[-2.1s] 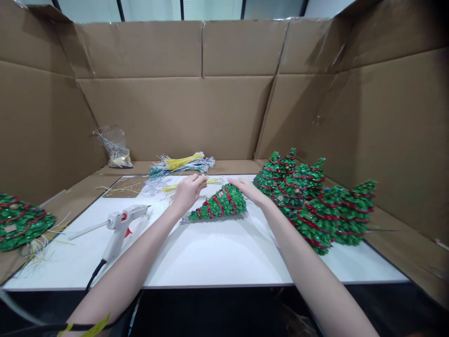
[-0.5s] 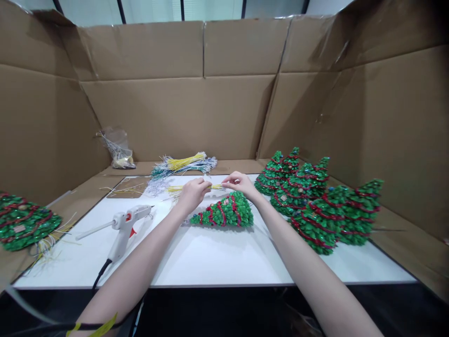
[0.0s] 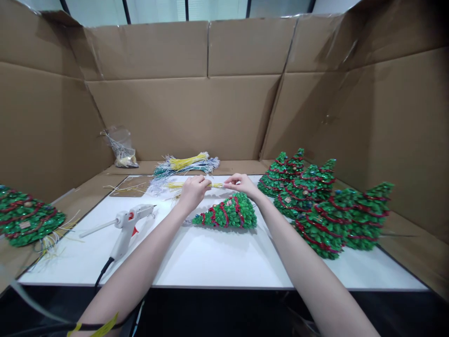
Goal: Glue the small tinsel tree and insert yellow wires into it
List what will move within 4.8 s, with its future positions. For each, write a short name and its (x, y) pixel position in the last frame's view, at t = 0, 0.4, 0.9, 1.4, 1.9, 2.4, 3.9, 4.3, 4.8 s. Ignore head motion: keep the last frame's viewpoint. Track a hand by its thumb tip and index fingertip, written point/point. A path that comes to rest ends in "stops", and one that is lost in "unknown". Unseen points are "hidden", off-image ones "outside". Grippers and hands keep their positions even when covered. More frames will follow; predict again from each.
bundle of yellow wires: (196, 186) (198, 187) (198, 187) (192, 185) (186, 184) (184, 180) (197, 186) (190, 184) (185, 181)
thin yellow wire: hidden hidden hidden (223, 176) (238, 168) (241, 168) hidden hidden hidden
thin yellow wire: hidden hidden hidden hidden hidden hidden (217, 182) (232, 171) (235, 167)
left hand: (211, 188)/(211, 186) (213, 188)/(213, 187) (211, 188)/(211, 185) (204, 184)/(206, 181) (196, 181)/(197, 179) (193, 176)/(194, 174) (209, 186)/(211, 183) (202, 181)/(203, 179) (196, 177)/(197, 174)
right hand: (223, 185)/(225, 185) (225, 183)/(227, 184) (230, 178)/(232, 181) (241, 170)/(243, 174) (268, 164)/(267, 170) (264, 167)/(262, 171) (234, 175)/(236, 181) (256, 165)/(255, 174) (258, 168)/(254, 176)

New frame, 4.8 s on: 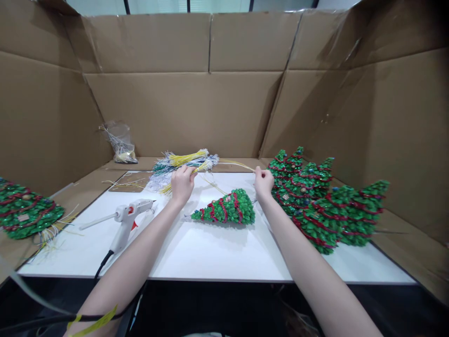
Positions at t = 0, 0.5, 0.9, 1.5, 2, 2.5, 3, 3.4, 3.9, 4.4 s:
bundle of yellow wires: (184, 177) (191, 180) (197, 183) (197, 182) (195, 182) (196, 183) (189, 179) (184, 177) (191, 181) (199, 184)
left hand: (196, 173)/(197, 170) (203, 178)/(204, 176) (211, 184)/(213, 181) (209, 182)/(210, 179) (208, 182)/(209, 179) (209, 183)/(210, 181) (200, 177)/(202, 175) (196, 171)/(197, 170) (205, 178)/(205, 175) (214, 185)/(215, 183)
right hand: (257, 165)/(253, 173) (234, 175)/(234, 178) (228, 177)/(230, 180) (239, 170)/(240, 175) (240, 171)/(241, 172) (237, 173)/(237, 175) (267, 163)/(266, 168) (252, 168)/(254, 175) (235, 175)/(235, 175) (231, 177)/(230, 180)

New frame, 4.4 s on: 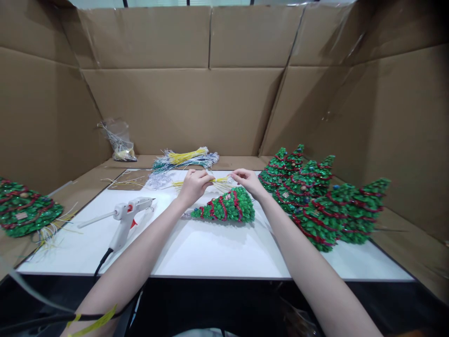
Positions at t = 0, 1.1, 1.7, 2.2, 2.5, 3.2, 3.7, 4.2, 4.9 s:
bundle of yellow wires: (199, 182) (197, 180) (197, 179) (194, 177) (195, 177) (184, 172) (185, 174) (193, 177) (192, 177)
thin yellow wire: hidden (224, 175) (235, 170) (242, 168) (245, 167) (247, 160) hidden hidden hidden
left hand: (213, 183)/(214, 180) (211, 180)/(212, 177) (209, 179)/(211, 176) (207, 178)/(209, 174) (208, 177)/(210, 174) (194, 168)/(196, 166) (197, 169)/(200, 167) (204, 176)/(207, 174) (204, 176)/(207, 174)
right hand: (230, 175)/(230, 178) (241, 168)/(241, 172) (255, 163)/(255, 171) (265, 162)/(264, 170) (271, 162)/(270, 169) (278, 160)/(274, 170) (243, 167)/(243, 176) (243, 162)/(241, 163) (247, 164)/(246, 172)

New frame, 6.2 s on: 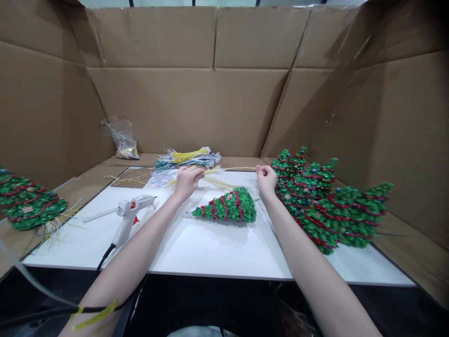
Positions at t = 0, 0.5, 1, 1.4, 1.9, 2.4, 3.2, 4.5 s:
bundle of yellow wires: (192, 176) (186, 173) (186, 157) (201, 164) (195, 158) stops
left hand: (204, 175)/(206, 173) (198, 168)/(200, 167) (195, 162)/(197, 159) (209, 166)/(210, 164) (200, 158)/(208, 158) (214, 187)/(221, 178) (219, 185)/(220, 181) (221, 183)/(219, 191)
right hand: (257, 166)/(256, 171) (243, 176)/(243, 180) (240, 193)/(237, 187) (240, 188)/(240, 186) (242, 185)/(243, 184) (241, 189)/(241, 185) (235, 177)/(237, 178) (241, 172)/(243, 173)

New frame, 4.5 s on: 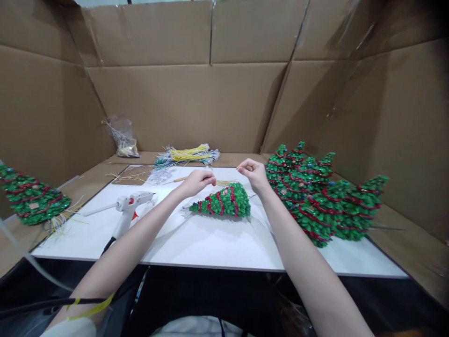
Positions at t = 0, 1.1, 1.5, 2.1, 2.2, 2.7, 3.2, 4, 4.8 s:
thin yellow wire: (216, 180) (176, 170) (170, 194) (167, 197) (166, 198) (166, 197) (166, 197) (174, 201) (174, 204)
left hand: (216, 179)/(215, 186) (203, 196)/(202, 194) (202, 195)/(203, 193) (199, 193)/(200, 193) (199, 193)/(200, 192) (197, 190)/(199, 191) (199, 195)/(203, 195) (199, 198)/(205, 197) (199, 195)/(205, 193)
right hand: (236, 168)/(238, 169) (229, 184)/(225, 188) (235, 189)/(227, 187) (235, 189)/(234, 190) (235, 190)/(233, 189) (237, 202)/(226, 180) (235, 195)/(227, 187) (242, 204)/(230, 187) (239, 205)/(227, 185)

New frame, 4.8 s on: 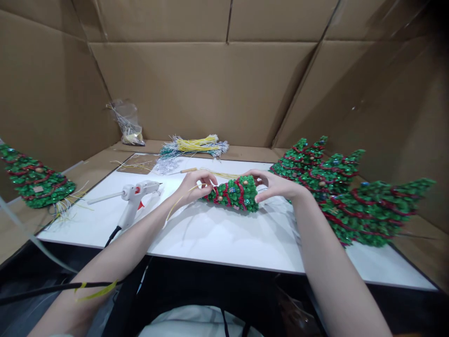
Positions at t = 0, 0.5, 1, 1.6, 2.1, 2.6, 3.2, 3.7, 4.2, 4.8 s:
right hand: (253, 201)/(239, 179) (250, 173)/(245, 167) (257, 162)/(261, 186) (251, 164)/(255, 188) (248, 165)/(253, 187) (248, 166)/(252, 187) (246, 167)/(252, 187) (247, 166)/(251, 186) (247, 166)/(253, 186) (248, 167)/(256, 186)

